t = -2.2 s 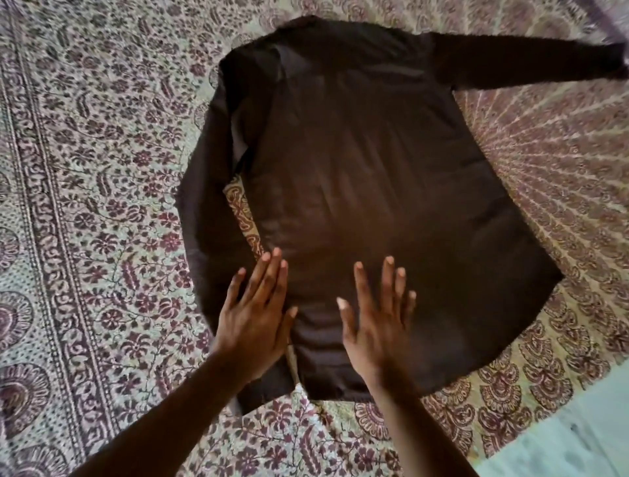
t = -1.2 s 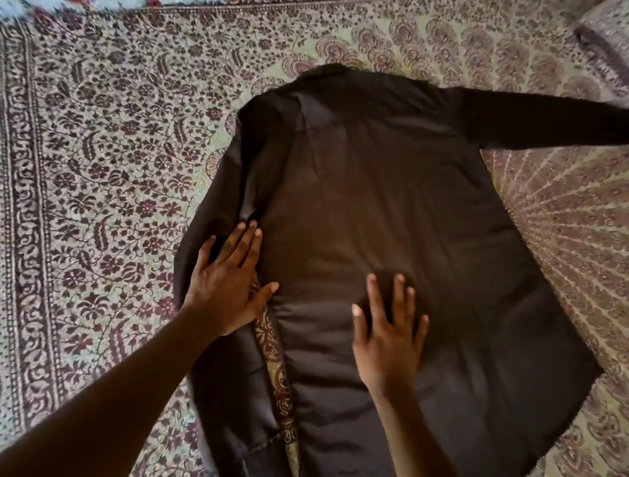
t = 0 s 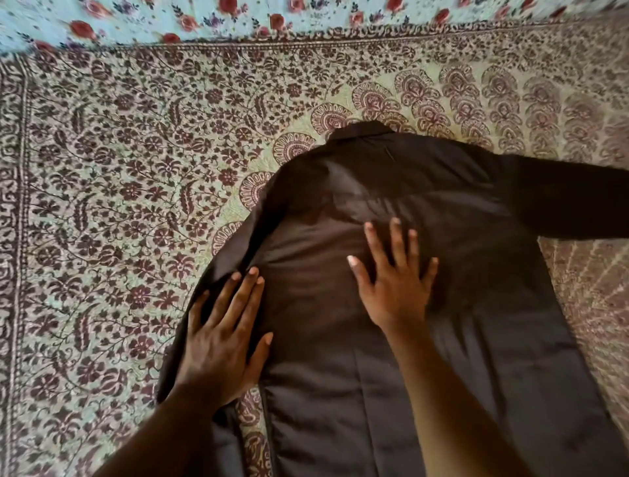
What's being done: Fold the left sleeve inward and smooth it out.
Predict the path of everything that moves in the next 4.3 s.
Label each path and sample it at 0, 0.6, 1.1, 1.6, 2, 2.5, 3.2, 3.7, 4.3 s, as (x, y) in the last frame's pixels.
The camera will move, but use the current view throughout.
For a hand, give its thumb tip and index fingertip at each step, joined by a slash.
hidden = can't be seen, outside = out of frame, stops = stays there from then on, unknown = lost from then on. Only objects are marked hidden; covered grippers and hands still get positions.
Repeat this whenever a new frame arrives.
left hand: (266, 331)/(253, 279) (263, 322)/(250, 270) (263, 319)/(250, 270) (346, 473)/(331, 356) outside/(369, 425) outside (389, 459)/(378, 389) (418, 424)/(390, 365) (409, 355)/(383, 313)
right hand: (351, 261)/(370, 229) (363, 238)/(396, 218) (369, 321)/(407, 296) (474, 467)/(512, 435) outside/(443, 444) outside (438, 378)/(452, 340) (569, 457)/(613, 431) (561, 369)/(587, 349)

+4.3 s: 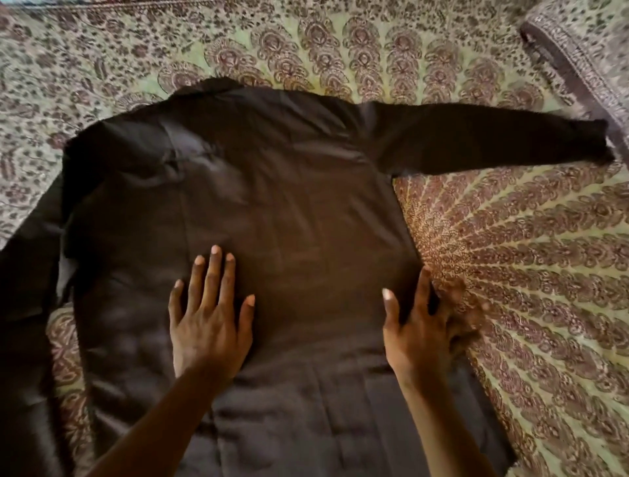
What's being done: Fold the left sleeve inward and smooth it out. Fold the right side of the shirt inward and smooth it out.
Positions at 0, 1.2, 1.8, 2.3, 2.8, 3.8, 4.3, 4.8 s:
dark brown long-sleeved shirt: (251, 285) (251, 285) (251, 285) (251, 285) (244, 337) (97, 288) (0, 290) outside
left hand: (246, 296)/(223, 259) (272, 430)/(250, 361) outside outside outside outside outside outside
right hand: (392, 290)/(427, 272) (418, 378)/(468, 367) outside/(390, 455) outside outside/(11, 405) outside outside outside

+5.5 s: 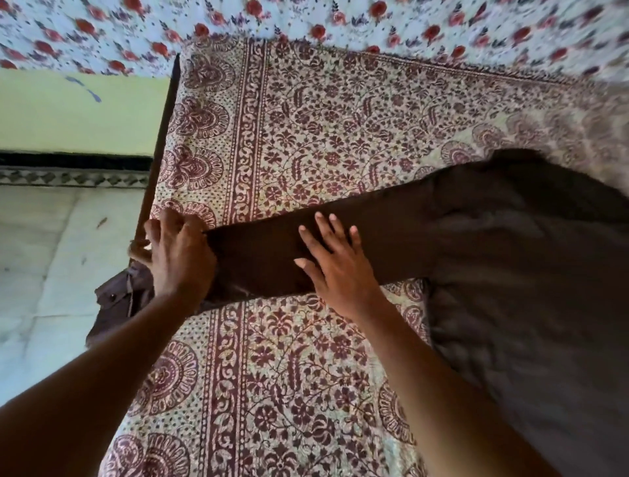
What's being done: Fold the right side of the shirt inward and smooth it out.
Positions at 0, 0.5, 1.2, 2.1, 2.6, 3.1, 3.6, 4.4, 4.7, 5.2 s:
dark brown long-sleeved shirt: (521, 325) (553, 325) (588, 309) (496, 286) (419, 286) (392, 304) (368, 342) (557, 348) (579, 364) (613, 327)
left hand: (196, 248)/(202, 229) (375, 216)/(384, 191) (428, 219)/(420, 205) (218, 271)/(193, 227) (103, 296)/(112, 307) (101, 298)/(102, 303) (76, 279)/(66, 287) (358, 286)/(337, 237) (394, 273)/(396, 246) (593, 259)/(609, 231)
right hand: (300, 257)/(306, 226) (408, 259)/(424, 236) (453, 262)/(478, 238) (253, 266)/(275, 220) (178, 272)/(207, 224) (155, 275)/(199, 235) (109, 339)/(142, 266) (459, 212)/(424, 208) outside/(600, 224) outside

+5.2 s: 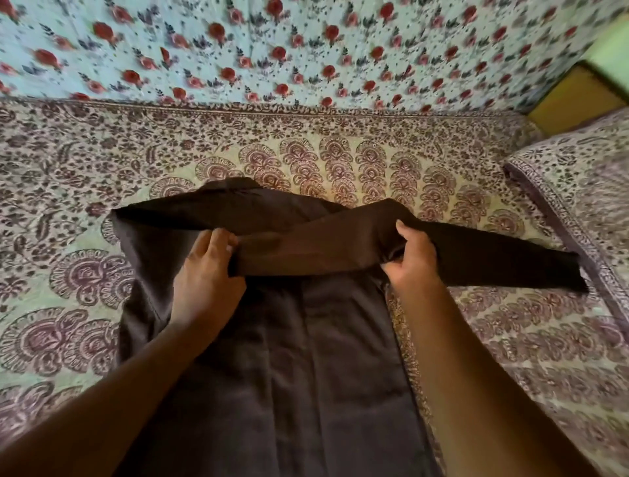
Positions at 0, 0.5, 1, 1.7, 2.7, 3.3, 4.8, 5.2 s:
dark brown long-sleeved shirt: (280, 344) (291, 330) (292, 327) (297, 337) (303, 399) (309, 409) (317, 353) (317, 353)
left hand: (231, 277)/(237, 245) (268, 291)/(274, 269) (279, 303)/(287, 279) (295, 306)/(289, 266) outside outside outside outside
right hand: (390, 217)/(395, 231) (429, 237)/(435, 240) (407, 244)/(441, 227) (327, 266)/(336, 251) outside outside outside outside/(152, 424)

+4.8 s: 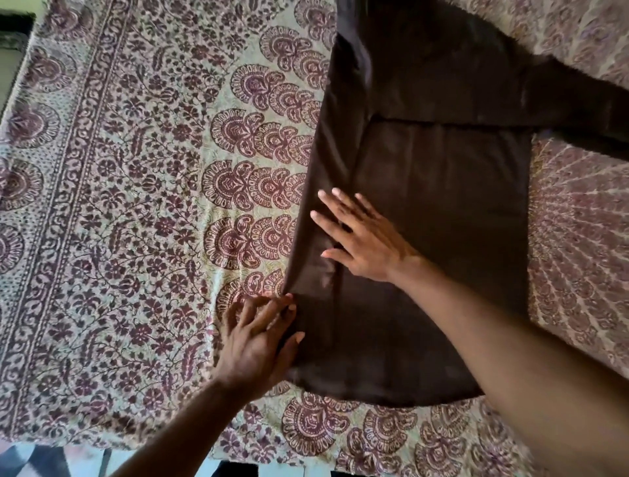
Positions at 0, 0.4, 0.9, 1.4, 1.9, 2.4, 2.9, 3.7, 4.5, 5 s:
dark brown long-sleeved shirt: (423, 192) (423, 192) (423, 192) (423, 192) (423, 192) (418, 168) (415, 156) (414, 145) stops
left hand: (296, 336)/(295, 310) (299, 278)/(284, 238) (317, 296)/(305, 250) (327, 209)/(311, 180) (333, 171)/(324, 128) (331, 173)/(323, 129) (333, 172)/(324, 129) (332, 174)/(323, 132) (334, 164)/(324, 122) (333, 171)/(324, 128)
right hand: (324, 248)/(318, 211) (331, 197)/(315, 157) (325, 180)/(311, 139) (334, 121)/(320, 94) (344, 81)/(336, 50) outside outside (337, 62)/(334, 49) (336, 90)/(328, 57) (342, 99)/(343, 67)

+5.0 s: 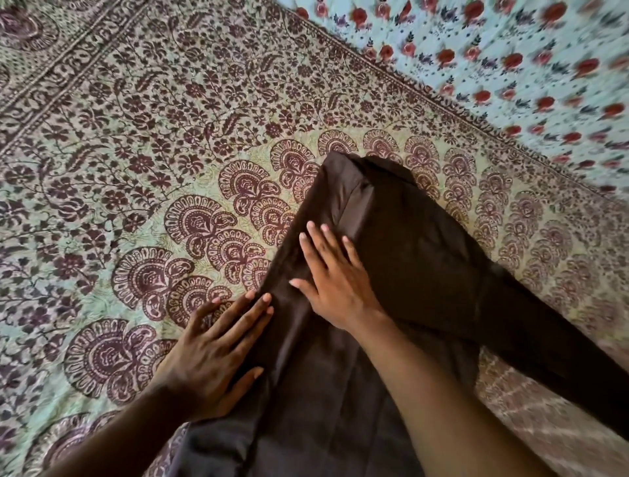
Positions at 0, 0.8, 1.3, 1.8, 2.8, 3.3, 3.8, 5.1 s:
dark brown long-sleeved shirt: (369, 339) (369, 339) (369, 339) (363, 355) (409, 399) (377, 412) (365, 415) (373, 376)
left hand: (257, 365)/(263, 305) (255, 364)/(262, 305) (392, 333)/(394, 272) (403, 345)/(399, 276) (427, 318)/(421, 290) (304, 391)/(341, 356) (254, 467)/(278, 384) (343, 258)/(349, 207)
right hand: (295, 275)/(308, 235) (341, 297)/(364, 257) (434, 308)/(455, 285) (536, 344)/(568, 346) (523, 387)/(524, 382) outside (336, 390)/(353, 387) (341, 316)/(351, 299)

